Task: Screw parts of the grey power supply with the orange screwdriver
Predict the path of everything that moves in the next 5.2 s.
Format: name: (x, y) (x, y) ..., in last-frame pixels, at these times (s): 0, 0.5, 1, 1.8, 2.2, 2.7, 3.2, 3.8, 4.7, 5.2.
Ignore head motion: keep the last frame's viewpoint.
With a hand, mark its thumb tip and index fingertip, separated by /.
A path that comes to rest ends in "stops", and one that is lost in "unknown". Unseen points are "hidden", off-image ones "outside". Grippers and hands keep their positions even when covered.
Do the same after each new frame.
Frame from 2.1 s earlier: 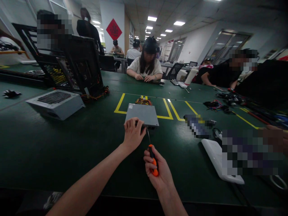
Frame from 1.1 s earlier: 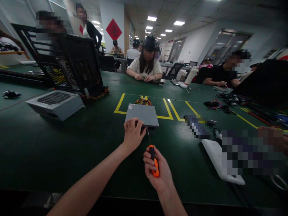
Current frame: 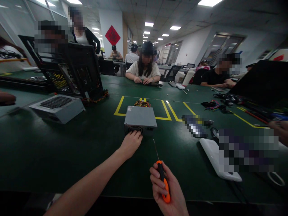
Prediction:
orange and black screwdriver: (163, 179) (160, 181) (161, 173) (161, 175) (153, 182) (150, 185) (150, 188) (151, 187) (161, 163) (160, 160)
left hand: (139, 139)/(142, 138) (141, 142)/(141, 142) (139, 139)/(143, 141) (144, 150)/(143, 149) (142, 142)/(142, 137) (140, 143)/(143, 133) (138, 146)/(143, 135) (137, 148)/(144, 132) (142, 147)/(145, 139) (143, 142)/(145, 136)
right hand: (160, 163)/(157, 166) (159, 165)/(155, 168) (159, 159)/(157, 163) (159, 161)/(155, 165) (152, 164)/(146, 173) (149, 166)/(142, 176) (147, 168)/(141, 178) (150, 167)/(143, 176) (159, 150)/(157, 152) (158, 147)/(156, 149)

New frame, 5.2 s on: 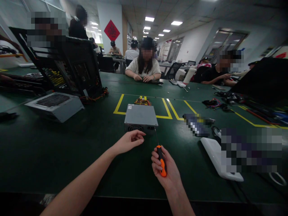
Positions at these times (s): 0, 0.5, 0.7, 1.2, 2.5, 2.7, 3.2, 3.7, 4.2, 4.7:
orange and black screwdriver: (161, 160) (159, 160) (160, 160) (160, 161) (155, 161) (157, 161) (159, 162) stops
left hand: (144, 141)/(146, 136) (138, 133)/(144, 124) stops
right hand: (160, 147)/(157, 150) (159, 149)/(154, 147) (159, 149)/(156, 149) (159, 150)/(155, 150) (156, 150)/(151, 148) (157, 151)/(154, 151) (158, 150)/(153, 149) (160, 149)/(156, 149) (159, 150)/(157, 150) (160, 151)/(158, 151)

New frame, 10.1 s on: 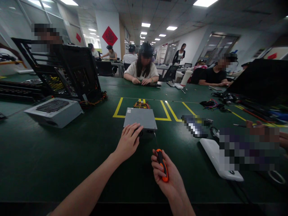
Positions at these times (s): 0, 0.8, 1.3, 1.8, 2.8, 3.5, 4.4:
left hand: (137, 137)/(144, 127) (137, 136)/(144, 127) (137, 136)/(145, 127) (138, 136)/(144, 127) (147, 143)/(155, 136) stops

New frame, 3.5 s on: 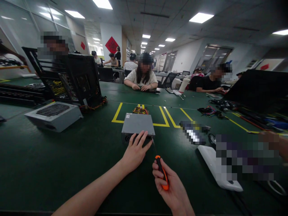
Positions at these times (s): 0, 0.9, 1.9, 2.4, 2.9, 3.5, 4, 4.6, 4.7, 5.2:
left hand: (144, 150)/(153, 141) (144, 149)/(152, 140) (140, 142)/(145, 132) unknown

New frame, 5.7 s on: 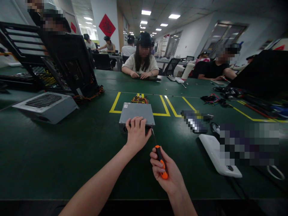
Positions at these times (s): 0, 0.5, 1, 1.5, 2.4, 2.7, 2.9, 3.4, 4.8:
orange and black screwdriver: (161, 161) (160, 161) (161, 161) (161, 161) (163, 161) (171, 165) (174, 152) (170, 150) (152, 161)
right hand: (159, 149)/(155, 149) (158, 148)/(154, 148) (159, 149)/(156, 149) (158, 149)/(155, 149) (161, 148)/(156, 149) (167, 150)/(164, 153) (169, 139)/(166, 140) (168, 139)/(164, 134) (151, 149)/(149, 151)

